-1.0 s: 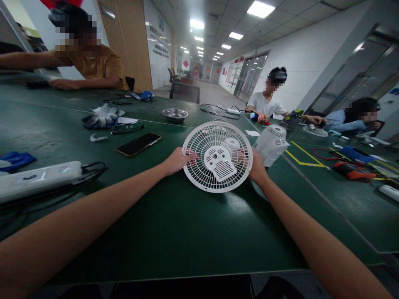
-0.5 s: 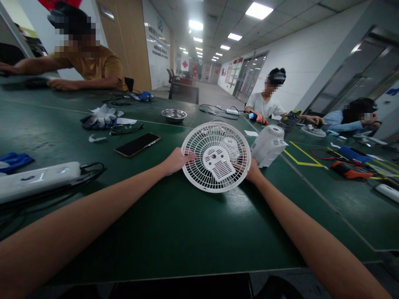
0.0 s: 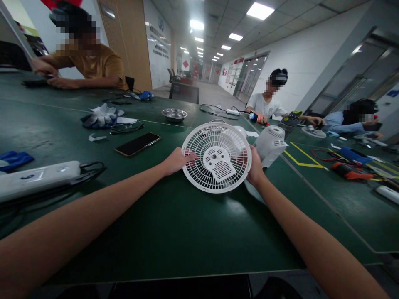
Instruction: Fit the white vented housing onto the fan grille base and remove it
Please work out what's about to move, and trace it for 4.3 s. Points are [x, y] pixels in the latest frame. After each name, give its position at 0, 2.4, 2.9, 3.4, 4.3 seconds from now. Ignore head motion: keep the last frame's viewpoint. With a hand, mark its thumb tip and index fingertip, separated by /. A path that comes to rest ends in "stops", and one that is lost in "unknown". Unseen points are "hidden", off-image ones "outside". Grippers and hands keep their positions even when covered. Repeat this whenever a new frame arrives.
round white fan grille with motor: [217, 158] [216, 157] [218, 158] [217, 149] [208, 176]
white vented housing: [238, 143] [236, 154] [235, 150] stops
left hand: [197, 156]/[197, 159] [197, 155]/[196, 160] [197, 155]/[196, 161] [193, 148]/[194, 149] [184, 149]/[184, 147]
right hand: [241, 150]/[242, 144] [249, 152]/[253, 148] [245, 151]/[247, 146] unknown

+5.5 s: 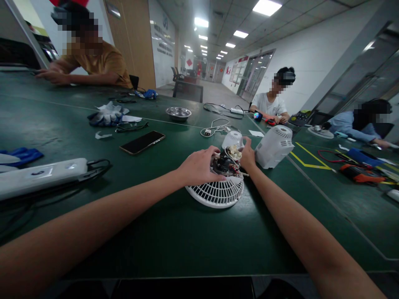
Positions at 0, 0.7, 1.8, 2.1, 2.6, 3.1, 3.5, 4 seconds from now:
round white fan grille with motor: [215, 183] [212, 178] [208, 181] [204, 181] [206, 180] [205, 180] [209, 179] [209, 179]
white vented housing: [233, 143] [247, 142] [224, 158] [221, 157] [222, 156] [222, 156] [220, 157] [219, 158]
left hand: [226, 180]/[221, 153] [215, 173]/[213, 139] [214, 176]/[215, 152] [211, 175]/[211, 153] [212, 169]/[211, 153] [211, 169]/[210, 155] [214, 173]/[216, 134] [214, 180]/[219, 136]
right hand: [233, 149]/[241, 139] [245, 158]/[260, 135] [232, 174]/[237, 142] [223, 174]/[230, 148] [226, 172]/[230, 147] [225, 173]/[230, 149] [219, 177]/[232, 143] [223, 181]/[230, 145]

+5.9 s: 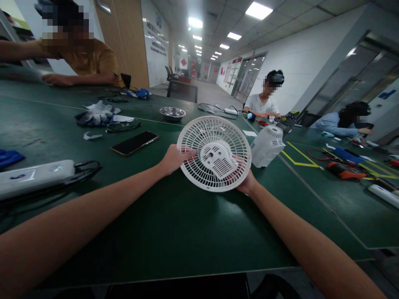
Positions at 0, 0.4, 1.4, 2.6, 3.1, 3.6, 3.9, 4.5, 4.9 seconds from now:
white vented housing: [226, 158] [247, 145] [250, 155] [250, 155] [250, 155] hidden hidden hidden hidden
white vented housing: hidden hidden hidden hidden [280, 133] [249, 136] [233, 148] stops
left hand: [196, 152]/[195, 152] [195, 153]/[194, 155] [193, 152]/[192, 153] [193, 152]/[193, 153] [193, 152]/[193, 153] [193, 152]/[192, 153] [193, 152]/[192, 153] [193, 152]/[193, 154] [189, 144]/[189, 146]
right hand: [232, 155]/[224, 158] [242, 153]/[254, 140] [259, 153]/[281, 144] [262, 150]/[281, 144] [268, 144]/[289, 138] [243, 150]/[258, 141] [231, 158]/[241, 150] [237, 151]/[241, 144] [224, 166]/[226, 151]

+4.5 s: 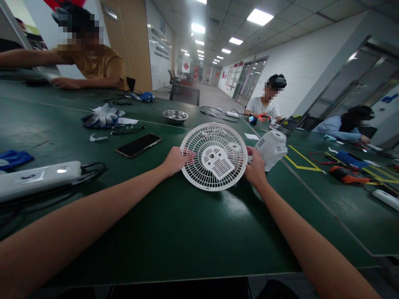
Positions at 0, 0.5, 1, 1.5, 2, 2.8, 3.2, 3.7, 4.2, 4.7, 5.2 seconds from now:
round white fan grille with motor: [214, 157] [214, 152] [215, 152] [205, 174] [204, 176] [205, 177] [205, 177] [205, 178] [204, 180] [205, 180] [202, 183]
white vented housing: [236, 154] [235, 153] [235, 153] [235, 153] [235, 153] [234, 151] [235, 144] [220, 150] [214, 154] [216, 156] [217, 159]
left hand: [196, 155]/[196, 156] [193, 147]/[192, 149] [179, 135]/[190, 141] [201, 170]/[203, 153] [203, 169]/[202, 155] [204, 171]/[203, 152] [204, 170]/[203, 152] [203, 171]/[202, 152] [203, 173]/[204, 153] [205, 173]/[205, 154] [206, 178]/[212, 158]
right hand: [239, 155]/[243, 148] [226, 169]/[229, 154] [234, 166]/[234, 153] [226, 176]/[219, 165] [231, 182]/[224, 165] [233, 163]/[242, 149] [247, 158]/[247, 144] [226, 170]/[237, 145] [222, 172]/[228, 149] [225, 171]/[228, 148] [222, 176]/[226, 150]

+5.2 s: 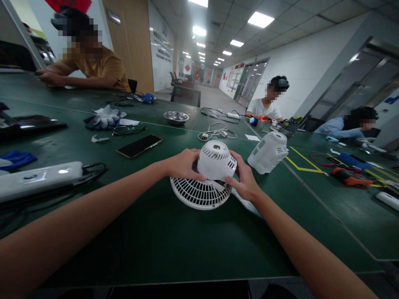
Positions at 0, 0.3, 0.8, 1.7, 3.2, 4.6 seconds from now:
left hand: [206, 179]/[212, 159] [206, 180]/[210, 159] [209, 176]/[210, 157] [207, 174]/[207, 159] [202, 166]/[212, 140] [209, 179]/[214, 144]

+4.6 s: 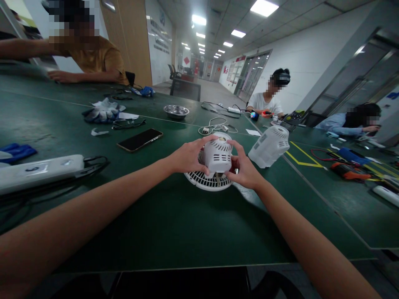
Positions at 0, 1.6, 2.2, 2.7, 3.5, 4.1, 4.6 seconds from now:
round white fan grille with motor: [209, 174] [215, 152] [209, 150] stops
white vented housing: [218, 154] hidden [259, 156] stops
stack of white vented housings: [269, 146] [269, 146] [279, 145] [282, 138] stops
left hand: [211, 172]/[216, 137] [198, 148]/[196, 149] [192, 148]/[191, 147] stops

